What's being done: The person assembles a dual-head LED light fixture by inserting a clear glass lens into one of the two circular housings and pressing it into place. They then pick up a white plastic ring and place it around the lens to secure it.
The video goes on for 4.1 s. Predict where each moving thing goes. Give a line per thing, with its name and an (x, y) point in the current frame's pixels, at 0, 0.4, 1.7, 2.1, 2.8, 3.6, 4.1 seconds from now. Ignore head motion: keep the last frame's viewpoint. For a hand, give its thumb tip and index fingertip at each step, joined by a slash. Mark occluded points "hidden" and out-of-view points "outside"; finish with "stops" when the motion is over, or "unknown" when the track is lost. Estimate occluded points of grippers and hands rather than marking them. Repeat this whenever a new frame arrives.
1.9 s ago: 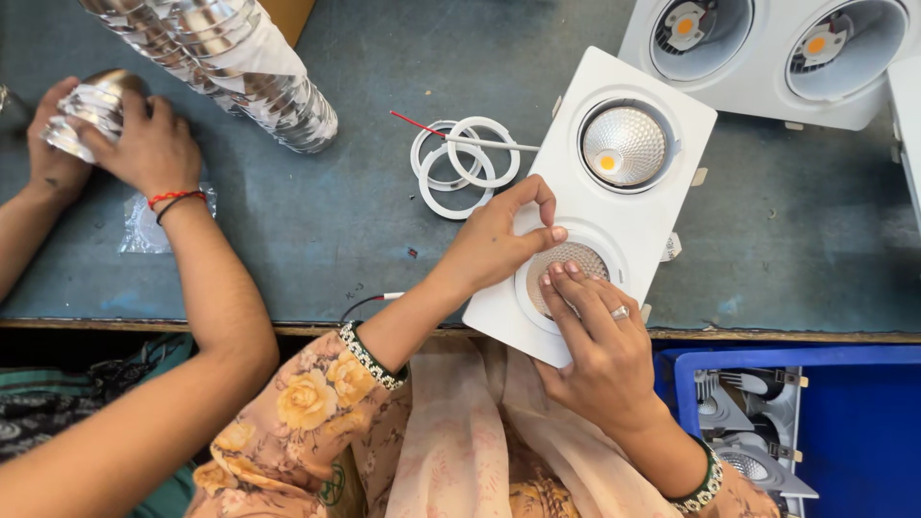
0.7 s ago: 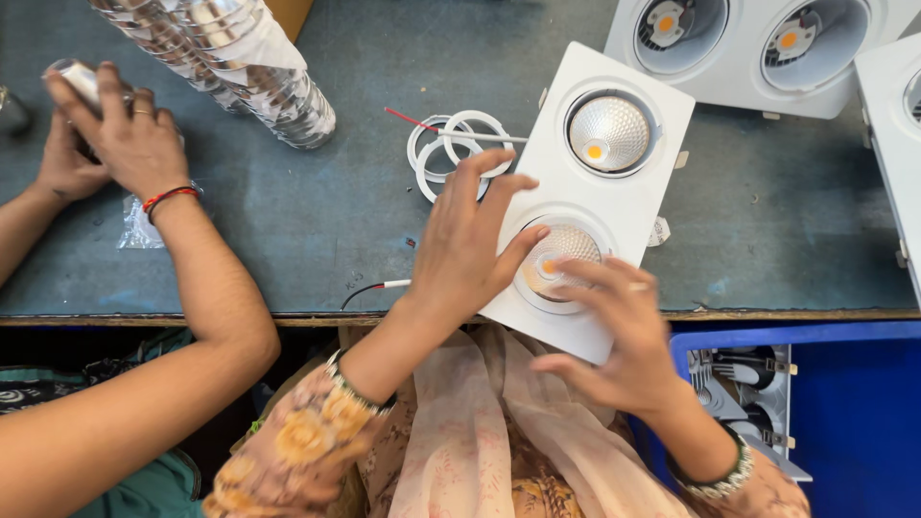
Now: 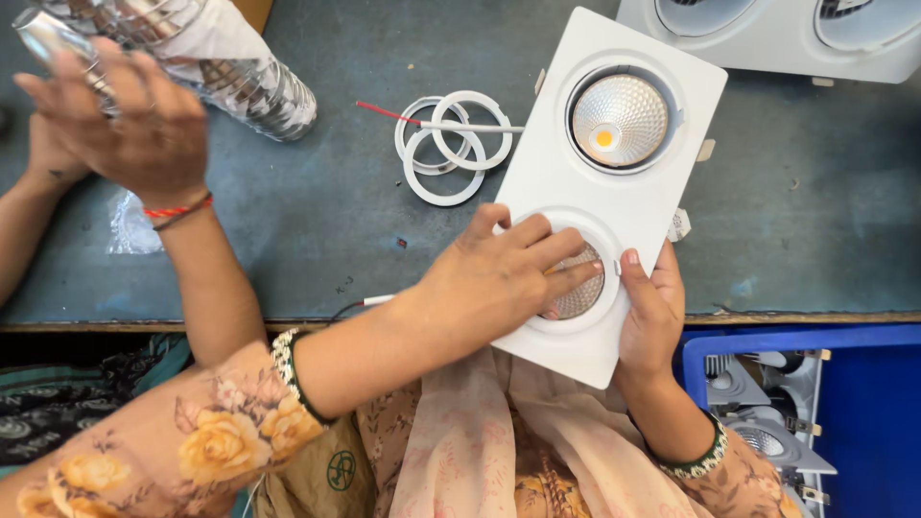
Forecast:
white dual-head LED light fixture: (594, 199) (586, 196) (611, 188) (611, 189) (606, 177) (593, 177) (595, 165)
white plastic retaining ring: (567, 273) (556, 270) (583, 259) (582, 258) (576, 242) (560, 246) (564, 233)
clear glass lens: (567, 278) (556, 274) (585, 259) (584, 258) (578, 241) (562, 246) (564, 232)
left hand: (549, 294)/(594, 269) (534, 281)/(551, 235) (604, 315)/(593, 282) (603, 313)/(595, 279) (591, 305)/(590, 249) (594, 300)/(585, 248) (599, 289)/(592, 247)
right hand: (630, 253)/(626, 216) (621, 252)/(618, 218) (458, 159)/(488, 7) (495, 162)/(522, 38) (721, 91)/(734, 2) (621, 244)/(613, 223) (623, 228)/(613, 205)

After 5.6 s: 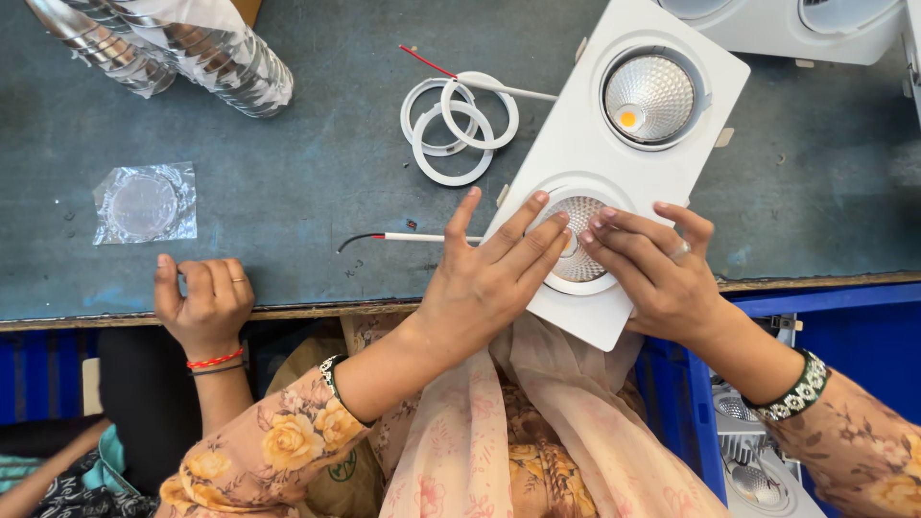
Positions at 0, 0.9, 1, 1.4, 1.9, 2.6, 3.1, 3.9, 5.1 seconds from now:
white dual-head LED light fixture: (612, 170) (604, 161) (604, 161) (609, 161) (614, 166) (613, 163) (595, 159) (573, 153) (562, 170)
white plastic retaining ring: (578, 242) (571, 229) (570, 229) (581, 226) (585, 227) (588, 228) (561, 217) (545, 217) (526, 230)
clear glass lens: (578, 239) (571, 231) (569, 231) (578, 232) (585, 232) (587, 234) (560, 228) (589, 257) (589, 257)
left hand: (539, 266)/(562, 234) (555, 264)/(570, 231) (555, 269)/(568, 240) (566, 270)/(574, 251) (572, 271)/(580, 252) (574, 271)/(579, 257) (570, 326)/(569, 234) (576, 262)/(573, 172) (531, 291)/(549, 183)
right hand: (582, 285)/(584, 237) (583, 272)/(584, 235) (587, 277)/(585, 240) (645, 295)/(597, 228) (498, 127)/outside (497, 126)/outside (758, 158)/(788, 114) (624, 204)/(591, 186) (589, 219)/(580, 193)

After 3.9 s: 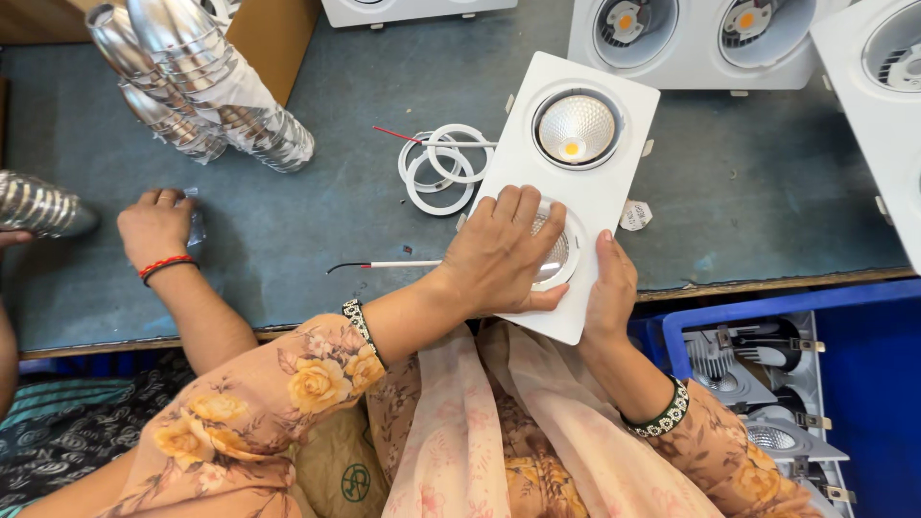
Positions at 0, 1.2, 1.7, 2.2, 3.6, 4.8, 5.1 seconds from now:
white dual-head LED light fixture: (558, 193) (548, 207) (549, 205) (546, 208) (566, 218) stops
white plastic retaining ring: (532, 248) (521, 262) (518, 255) (531, 207) (453, 317) (493, 328) (497, 321)
clear glass lens: (544, 250) (544, 250) (544, 250) (544, 250) (527, 271) (532, 270) (535, 266)
left hand: (565, 287)/(553, 207) (528, 317)/(539, 220) (519, 306)/(530, 224) (545, 262)/(549, 159) (485, 325)/(491, 265) (504, 355)/(508, 273) (505, 347)/(509, 266)
right hand: (607, 233)/(578, 221) (575, 248)/(568, 227) (566, 249)/(562, 224) (569, 248)/(559, 223) (566, 315)/(546, 297) (571, 313)/(558, 306) (574, 310)/(558, 298)

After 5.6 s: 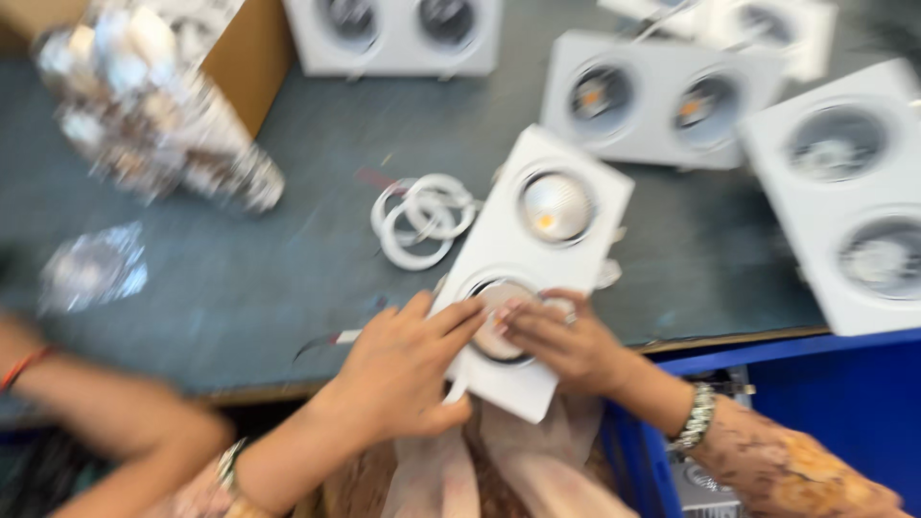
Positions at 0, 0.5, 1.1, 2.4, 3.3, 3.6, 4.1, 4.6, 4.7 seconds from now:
white plastic retaining ring: (455, 381) (586, 125) (423, 266) (488, 414) (490, 320) (487, 321) (486, 328) stops
left hand: (462, 398)/(475, 313) (622, 126)/(697, 39) (382, 228)/(438, 199) (517, 506)/(476, 344) (501, 377)/(496, 265) (496, 378)/(498, 267) (482, 382)/(509, 276) (472, 392)/(511, 281) (475, 391)/(511, 280)
right hand: (532, 352)/(506, 327) (509, 349)/(495, 315) (519, 365)/(509, 327) (539, 452)/(515, 458) (519, 409)/(538, 365) (516, 410)/(535, 369) stops

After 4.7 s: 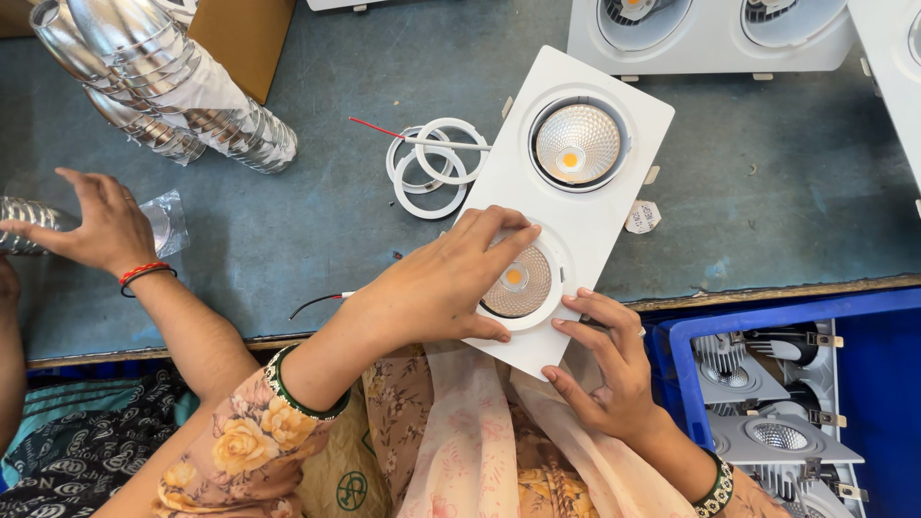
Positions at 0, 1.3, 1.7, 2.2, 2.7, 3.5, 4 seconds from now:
white dual-head LED light fixture: (547, 209) (555, 203) (561, 199) (552, 187) (563, 193) (571, 198) (576, 217)
white plastic retaining ring: (515, 281) (531, 265) (526, 257) (520, 247) (535, 254) (557, 256) (561, 263)
clear glass lens: (515, 282) (515, 282) (515, 282) (515, 282) (516, 266) (530, 266) (533, 267)
left hand: (500, 343)/(536, 226) (520, 333)/(548, 212) (618, 271)/(561, 150) (536, 161)/(489, 70) (510, 311)/(530, 260) (532, 311)/(549, 283) (541, 312)/(551, 290)
right hand: (543, 366)/(560, 325) (631, 273)/(662, 218) (623, 258)/(589, 230) (611, 237)/(576, 209) (609, 246)/(578, 223) (616, 182)/(652, 41) (474, 156)/(494, 8)

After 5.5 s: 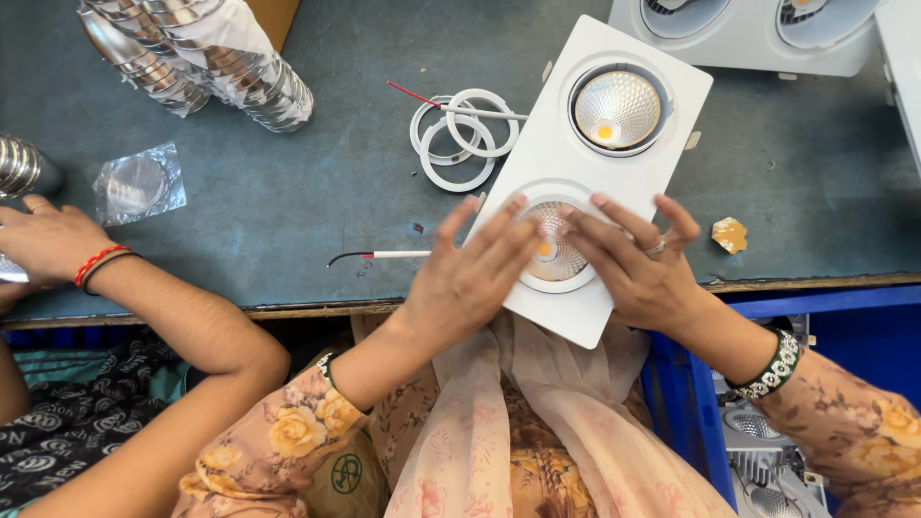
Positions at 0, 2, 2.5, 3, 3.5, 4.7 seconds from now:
white dual-head LED light fixture: (587, 178) (597, 175) (612, 160) (628, 140) (644, 136) (562, 178)
white plastic retaining ring: (554, 242) (571, 228) (588, 209) (608, 183) (628, 180) (526, 232)
clear glass lens: (554, 242) (571, 228) (588, 209) (608, 183) (628, 180) (526, 229)
left hand: (511, 261)/(534, 228) (530, 254)/(546, 240) (544, 240)/(560, 222) (556, 210)/(574, 196) (571, 205)/(587, 195) (515, 285)/(525, 232)
right hand: (574, 267)/(564, 236) (791, 461)/(807, 395) (634, 291)/(598, 222) (611, 248)/(597, 190) (640, 225)/(621, 179) (555, 280)/(544, 231)

